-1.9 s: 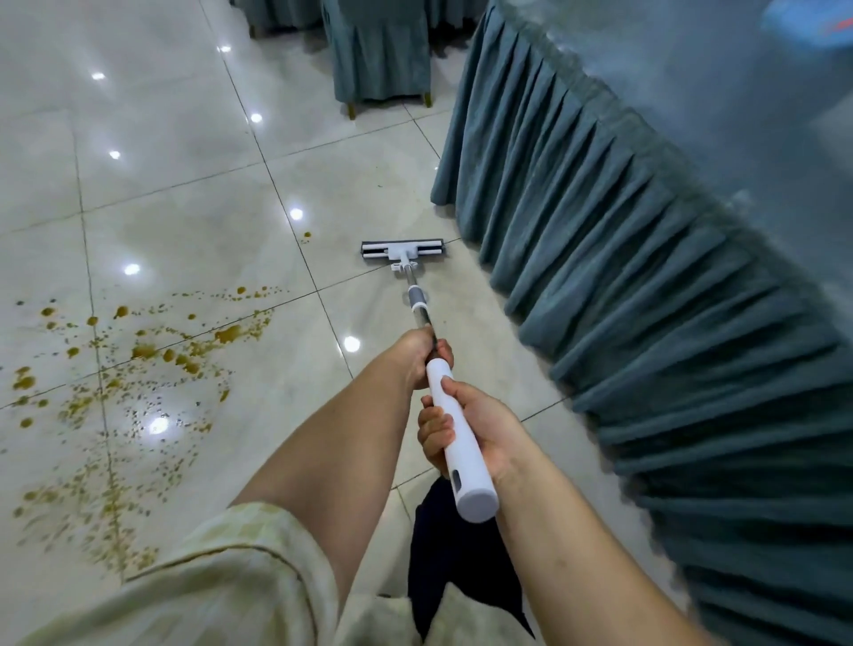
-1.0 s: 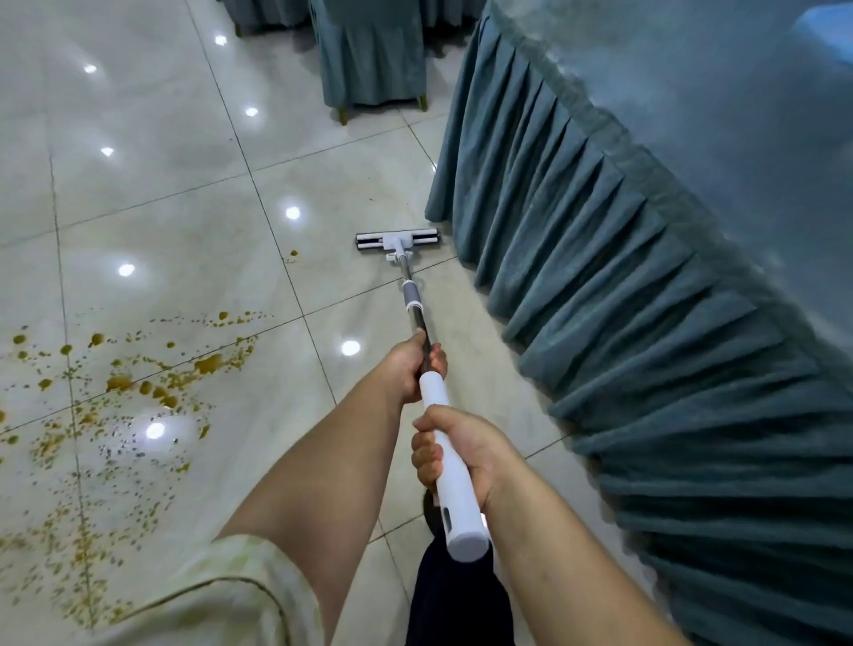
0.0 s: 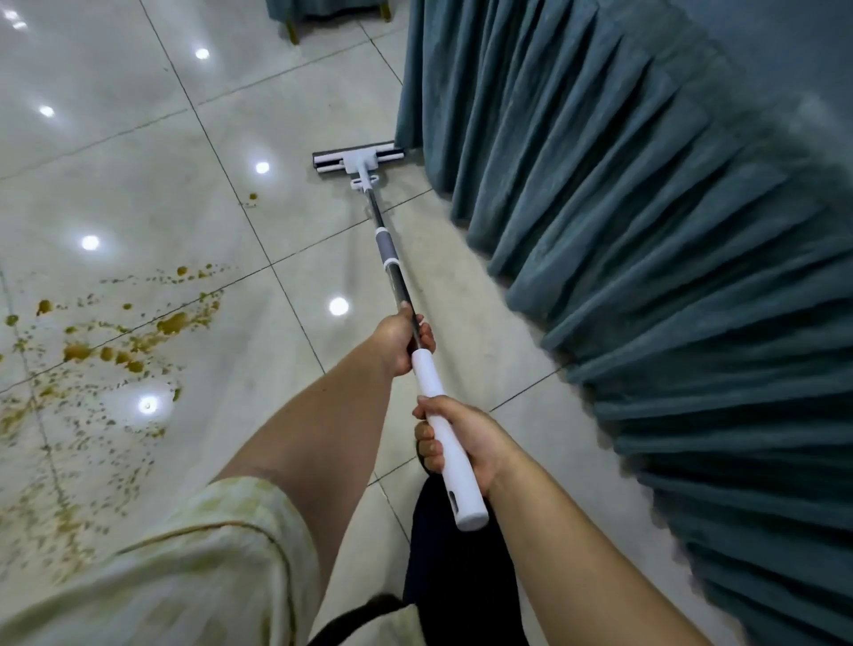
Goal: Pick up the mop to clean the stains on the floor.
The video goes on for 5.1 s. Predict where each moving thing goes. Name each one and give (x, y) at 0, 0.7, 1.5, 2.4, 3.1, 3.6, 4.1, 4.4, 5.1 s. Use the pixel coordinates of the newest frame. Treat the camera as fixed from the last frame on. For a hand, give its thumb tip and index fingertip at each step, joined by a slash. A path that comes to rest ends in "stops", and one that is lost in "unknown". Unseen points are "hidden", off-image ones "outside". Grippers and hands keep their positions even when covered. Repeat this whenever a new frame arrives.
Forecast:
white-handled sponge mop: (386, 248) outside outside outside outside outside outside outside outside
left hand: (411, 302)/(422, 323) outside outside (51, 439)/(67, 458) outside outside outside (65, 430)/(59, 434) (75, 342)/(89, 356)
right hand: (412, 408)/(418, 421) outside unknown

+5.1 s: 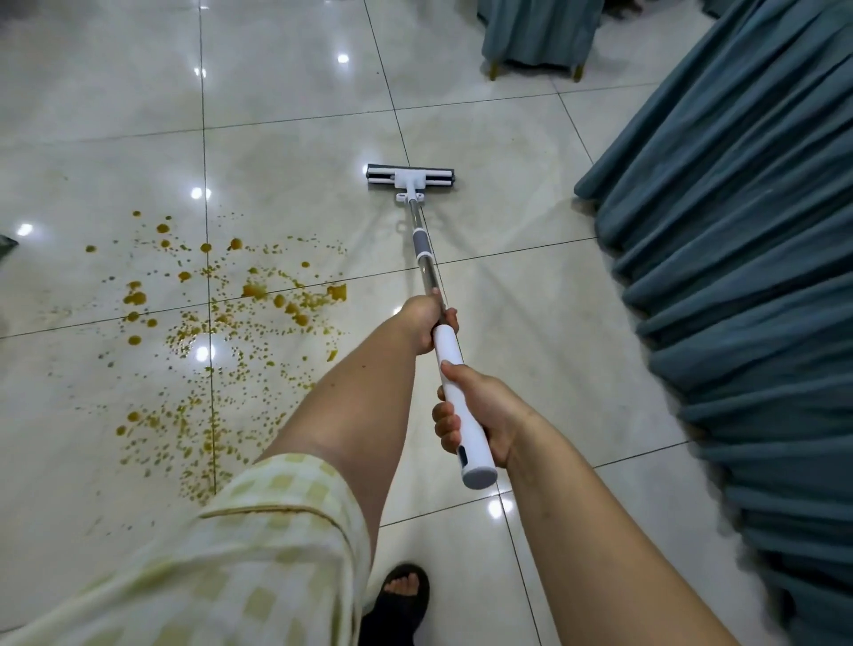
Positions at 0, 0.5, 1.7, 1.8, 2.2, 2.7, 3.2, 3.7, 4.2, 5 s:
white-handled sponge mop: (422, 242) (301, 532) outside outside hidden hidden hidden outside hidden hidden
left hand: (440, 293)/(446, 308) (360, 534)/(365, 539) outside outside outside unknown
right hand: (435, 372)/(446, 399) outside unknown

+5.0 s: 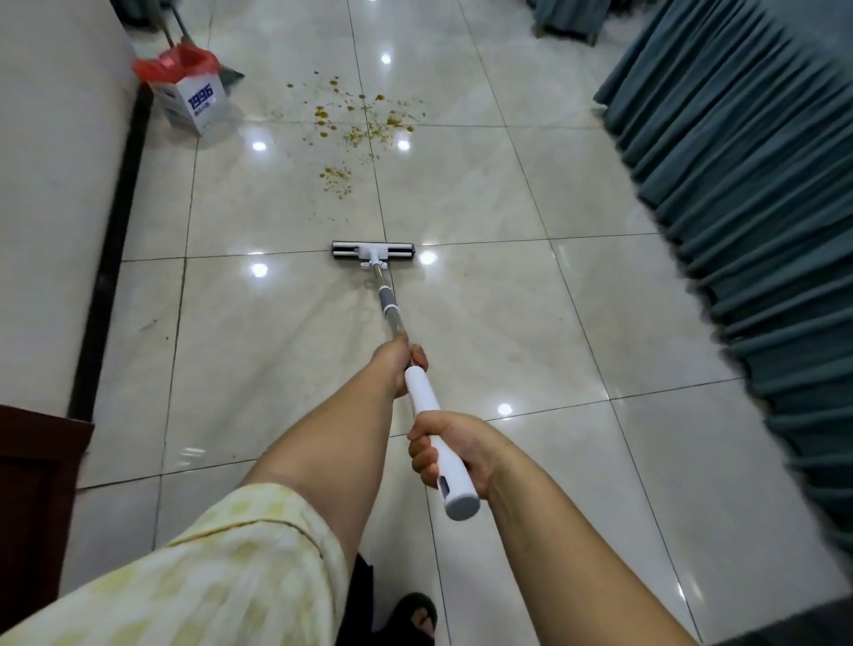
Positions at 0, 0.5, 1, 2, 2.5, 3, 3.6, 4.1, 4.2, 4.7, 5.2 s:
white-handled sponge mop: (388, 298) (318, 152) (315, 26) outside outside outside outside outside outside outside outside
left hand: (411, 331)/(412, 344) (343, 206)/(343, 214) (331, 88)/(333, 92) outside outside outside outside outside outside outside (287, 12)/(285, 12)
right hand: (412, 442)/(417, 435) (313, 239)/(314, 237) (304, 63)/(304, 69) outside outside outside outside outside outside outside outside

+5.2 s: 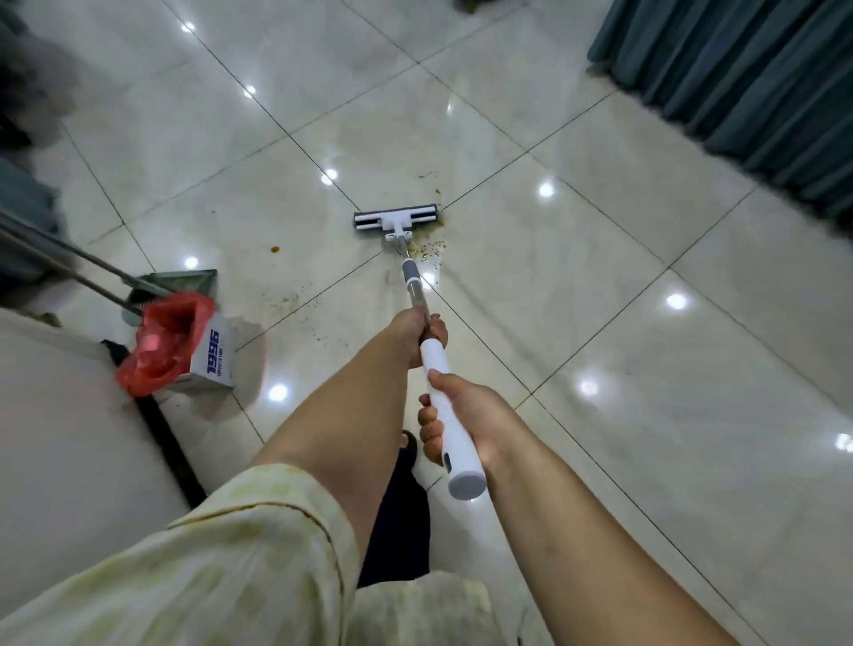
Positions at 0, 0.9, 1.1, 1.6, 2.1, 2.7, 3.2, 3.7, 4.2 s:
white-handled sponge mop: (411, 272) (449, 225) (445, 168) (441, 173) (476, 324) (502, 397) (605, 550) outside (529, 604)
left hand: (435, 312)/(440, 318) (462, 267)/(466, 276) (456, 214)/(463, 224) (456, 216)/(462, 228) (491, 358)/(502, 381) (521, 425)/(533, 448) (601, 530)/(611, 547) outside (522, 540)/(538, 568)
right hand: (420, 380)/(424, 405) (467, 313)/(475, 335) (466, 239)/(471, 256) (463, 251)/(468, 266) (525, 468)/(535, 499) (585, 585)/(601, 630) outside outside outside

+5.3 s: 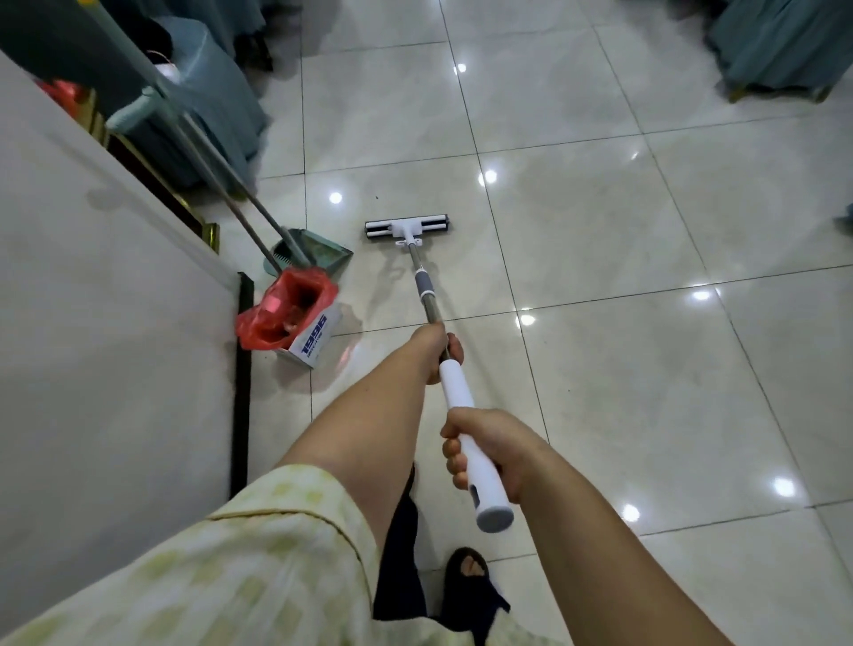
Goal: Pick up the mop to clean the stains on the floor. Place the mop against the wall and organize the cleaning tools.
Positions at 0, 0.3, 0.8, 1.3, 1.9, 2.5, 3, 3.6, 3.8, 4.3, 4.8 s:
white-handled sponge mop: (424, 282) (396, 199) (395, 222) (457, 404) outside outside outside hidden hidden hidden hidden
left hand: (444, 332)/(450, 336) (417, 245)/(422, 256) (414, 265)/(422, 283) (470, 431)/(484, 461) outside outside outside outside unknown
right hand: (443, 437)/(441, 436) (405, 309)/(405, 308) (408, 312)/(407, 346) (498, 573)/(506, 621) outside outside unknown

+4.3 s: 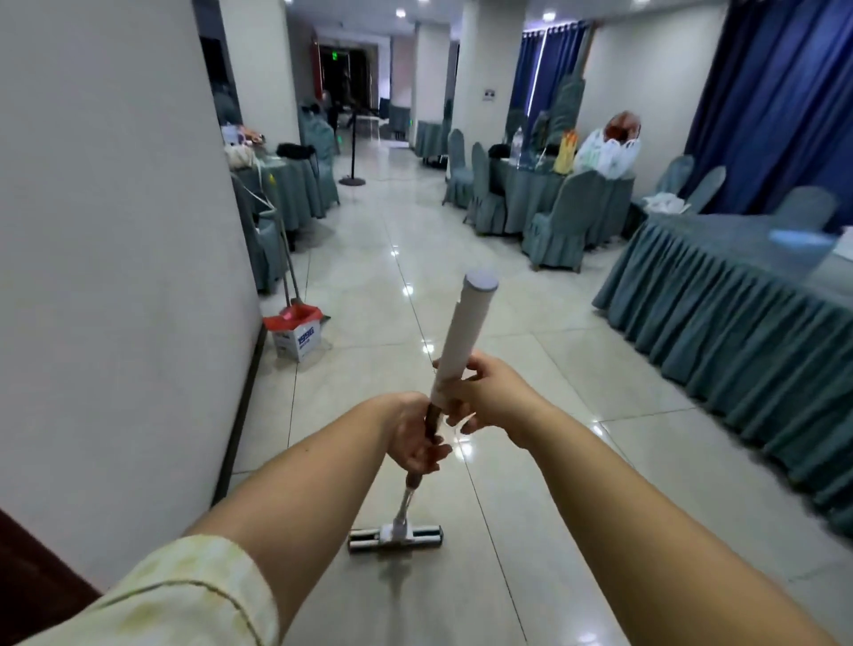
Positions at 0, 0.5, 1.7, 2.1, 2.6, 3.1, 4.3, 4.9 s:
white-handled sponge mop: (414, 477) (419, 350) (340, 265) (287, 291) (214, 346) (174, 371) (164, 392) (164, 392)
left hand: (443, 423)/(445, 436) (424, 261)/(433, 275) (311, 188)/(311, 190) (234, 205)/(231, 210) (136, 255)/(133, 259) (77, 281)/(63, 287) (195, 322)/(192, 322) (292, 276)/(290, 278)
right hand: (440, 390)/(436, 374) (420, 246)/(421, 241) (299, 152)/(291, 145) (212, 168)/(198, 161) (103, 214)/(79, 207) (26, 249)/outside (213, 311)/(202, 312) (309, 267)/(307, 270)

